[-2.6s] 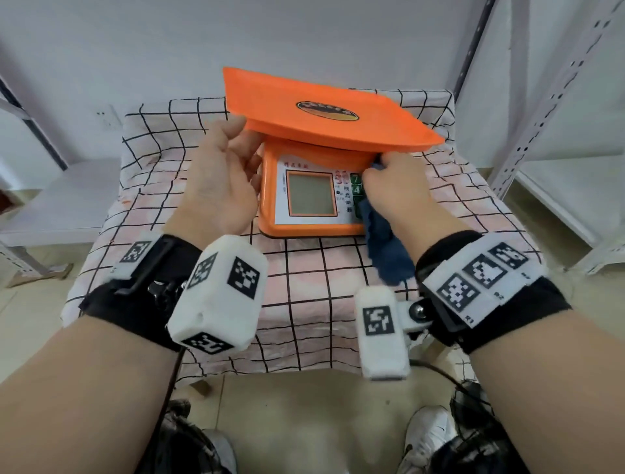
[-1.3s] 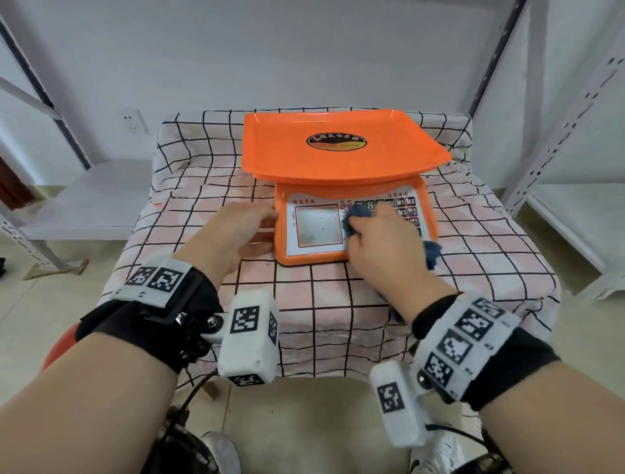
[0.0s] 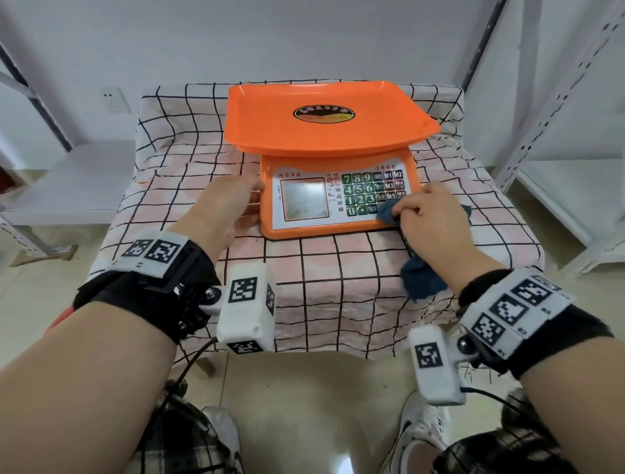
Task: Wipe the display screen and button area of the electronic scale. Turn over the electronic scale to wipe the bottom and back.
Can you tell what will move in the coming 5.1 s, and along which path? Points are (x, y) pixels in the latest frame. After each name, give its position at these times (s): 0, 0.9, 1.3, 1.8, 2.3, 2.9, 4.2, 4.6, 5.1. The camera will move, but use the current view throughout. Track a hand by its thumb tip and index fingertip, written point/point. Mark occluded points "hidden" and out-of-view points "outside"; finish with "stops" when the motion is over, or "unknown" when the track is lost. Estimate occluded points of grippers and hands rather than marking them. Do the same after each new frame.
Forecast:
orange electronic scale: (332, 156) (333, 152) (337, 154) (337, 160) (319, 155) (311, 162) (317, 164) (313, 169) (311, 144)
blue cloth: (418, 256) (379, 225) (443, 65) (439, 137) (412, 80) (288, 115) (284, 120) (293, 130) (211, 141)
left hand: (263, 184)/(273, 186) (280, 186)/(280, 187) (247, 123)/(248, 127) (237, 105)/(234, 113) (214, 128)/(216, 132) (201, 126)/(208, 135) (193, 121)/(209, 129) (191, 116)/(202, 124) (160, 100)/(197, 123)
right hand: (403, 205)/(387, 210) (381, 142)/(380, 174) (436, 69)/(439, 49) (423, 127)/(452, 123) (413, 100)/(414, 85) (305, 137)/(305, 140) (312, 116)/(277, 100) (309, 128)/(295, 125) (224, 135)/(212, 136)

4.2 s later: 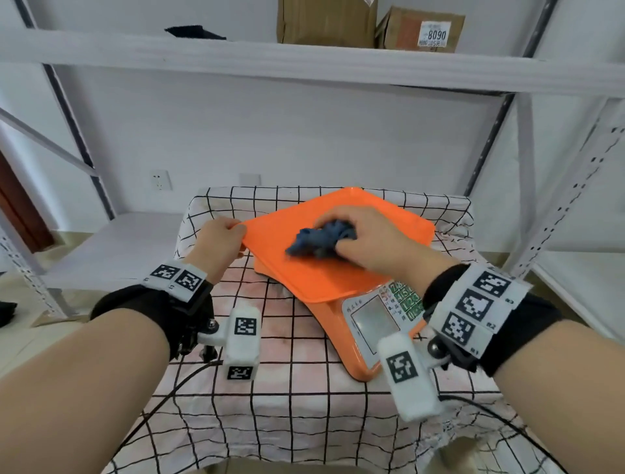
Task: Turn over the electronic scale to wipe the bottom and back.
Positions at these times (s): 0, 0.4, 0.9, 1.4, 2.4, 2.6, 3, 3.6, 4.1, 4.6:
orange electronic scale: (344, 269) (340, 273) (341, 255) (342, 269) (322, 248) (324, 253) (359, 229) (355, 201) (351, 197) (360, 196)
blue cloth: (320, 239) (326, 244) (257, 255) (372, 307) (408, 239) (412, 247) (460, 230) (396, 187) (429, 203) (354, 190)
left hand: (239, 228)/(252, 235) (238, 224)/(246, 230) (217, 216)/(243, 232) (241, 211)/(251, 233) (245, 216)/(246, 215) (264, 250)/(257, 246) (305, 175)/(287, 178) (308, 212)/(270, 177) (301, 224)/(280, 190) (303, 217)/(283, 188)
right hand: (345, 239)/(315, 223) (341, 245)/(327, 238) (270, 253)/(257, 249) (366, 266)/(361, 279) (389, 225)/(399, 223) (392, 226)/(396, 228) (439, 234)/(465, 207) (395, 206)/(408, 168) (430, 226)/(441, 198) (334, 194)/(345, 171)

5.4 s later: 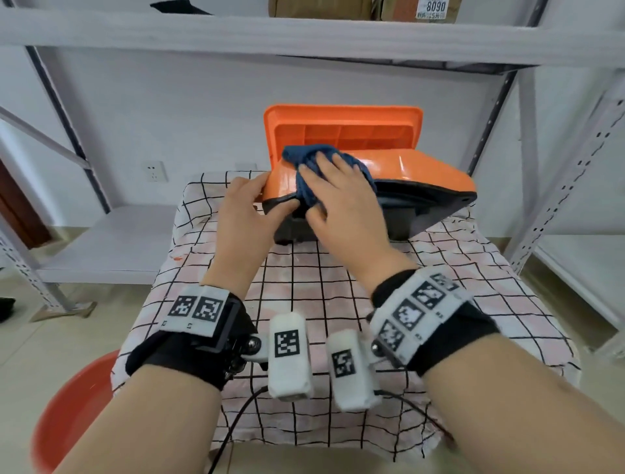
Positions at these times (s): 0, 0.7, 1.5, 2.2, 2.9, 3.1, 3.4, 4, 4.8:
blue cloth: (317, 170) (328, 168) (307, 162) (290, 170) (286, 182) (324, 166) (437, 169) (429, 162) (339, 163)
left hand: (296, 198)/(282, 175) (291, 194)/(279, 177) (288, 190)/(276, 171) (289, 196)/(271, 177) (279, 197)/(266, 176) (288, 192)/(272, 173) (286, 187)/(269, 167) (291, 184)/(271, 167) (291, 186)/(273, 172)
right hand: (317, 207)/(304, 170) (348, 196)/(323, 170) (327, 182)/(306, 159) (309, 194)/(280, 167) (309, 196)/(276, 182) (348, 184)/(318, 165) (431, 193)/(424, 169) (436, 180)/(422, 159) (358, 183)/(333, 160)

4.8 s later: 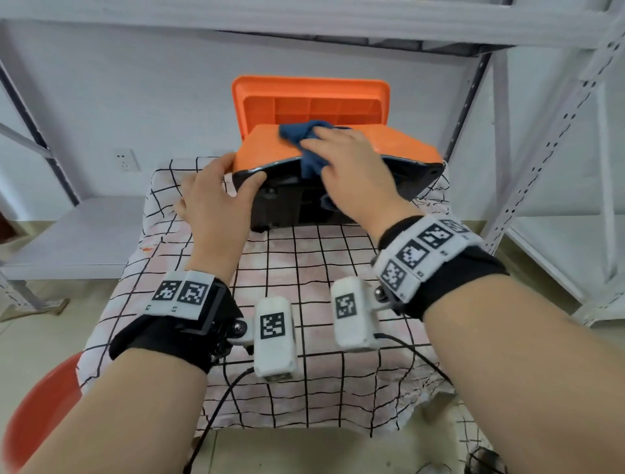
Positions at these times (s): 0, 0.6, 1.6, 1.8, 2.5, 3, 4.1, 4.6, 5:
orange electronic scale: (324, 154) (312, 147) (323, 160) (319, 161) (311, 280) (327, 245) (283, 244) (296, 221) (317, 259)
blue cloth: (309, 145) (310, 143) (418, 167) (419, 237) (382, 332) (358, 304) (382, 307) (416, 248) (393, 128)
left hand: (259, 170)/(240, 156) (259, 178)/(244, 159) (255, 188)/(244, 165) (255, 198)/(242, 173) (231, 258)/(245, 256) (257, 212)/(255, 223) (206, 191)/(168, 181) (200, 208)/(190, 222) (275, 190)/(264, 186)
right hand: (328, 165)/(303, 142) (324, 168)/(306, 143) (427, 199)/(415, 167) (436, 215)/(425, 191) (381, 278)/(383, 284) (363, 250)/(379, 246) (353, 252)/(360, 250) (393, 203)/(387, 205) (384, 141)/(394, 115)

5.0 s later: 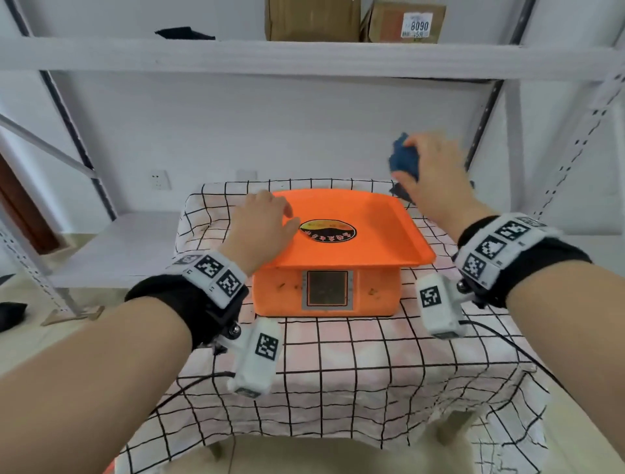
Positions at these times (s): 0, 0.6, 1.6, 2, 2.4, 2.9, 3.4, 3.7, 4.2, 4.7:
blue cloth: (404, 161) (415, 261) (344, 318) (362, 300) (324, 258) (306, 295) (322, 250) (325, 272) (315, 283) (313, 262)
left hand: (297, 216)/(287, 211) (347, 271)/(333, 240) (320, 243)/(308, 245) (352, 254)/(345, 250) (301, 183)/(296, 193) (338, 197)/(323, 190) (307, 193)/(280, 201) (295, 176)/(288, 168) (329, 175)/(323, 186) (298, 186)/(286, 190)
right hand: (396, 173)/(404, 150) (395, 251)/(405, 259) (351, 253)/(320, 213) (363, 247)/(354, 231) (356, 271)/(349, 227) (339, 265)/(338, 257) (381, 174)/(371, 190) (358, 248)/(367, 217) (320, 260)/(348, 211) (356, 230)/(366, 235)

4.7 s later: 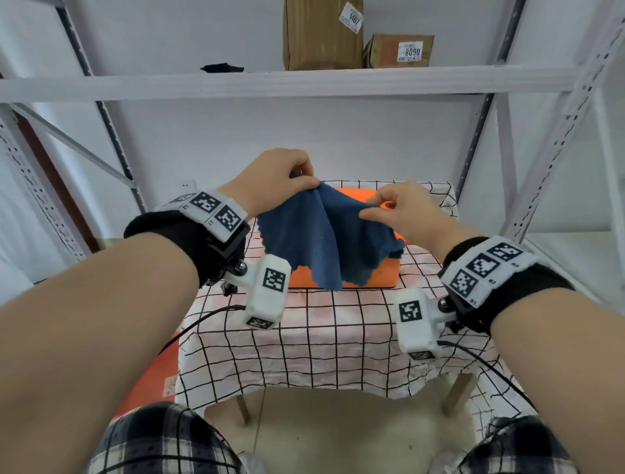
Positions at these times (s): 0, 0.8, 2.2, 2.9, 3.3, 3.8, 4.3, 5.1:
orange electronic scale: (347, 240) (347, 240) (347, 240) (347, 240) (347, 240) (335, 236) (353, 217) (346, 213)
blue cloth: (328, 235) (304, 234) (342, 243) (385, 220) (306, 232) (379, 227) (424, 196) (408, 227)
left hand: (317, 179)/(309, 183) (324, 163)/(317, 170) (335, 185)/(335, 194) (300, 234)/(278, 223) (272, 221)/(275, 232) (286, 244)/(276, 227) (311, 192)/(297, 195) (296, 206)/(277, 210)
right hand: (360, 211)/(367, 214) (313, 239)/(330, 222) (334, 184)/(349, 202) (390, 226)/(392, 224) (275, 245)/(273, 238) (382, 238)/(384, 232) (420, 205)/(433, 197) (403, 206)/(410, 209)

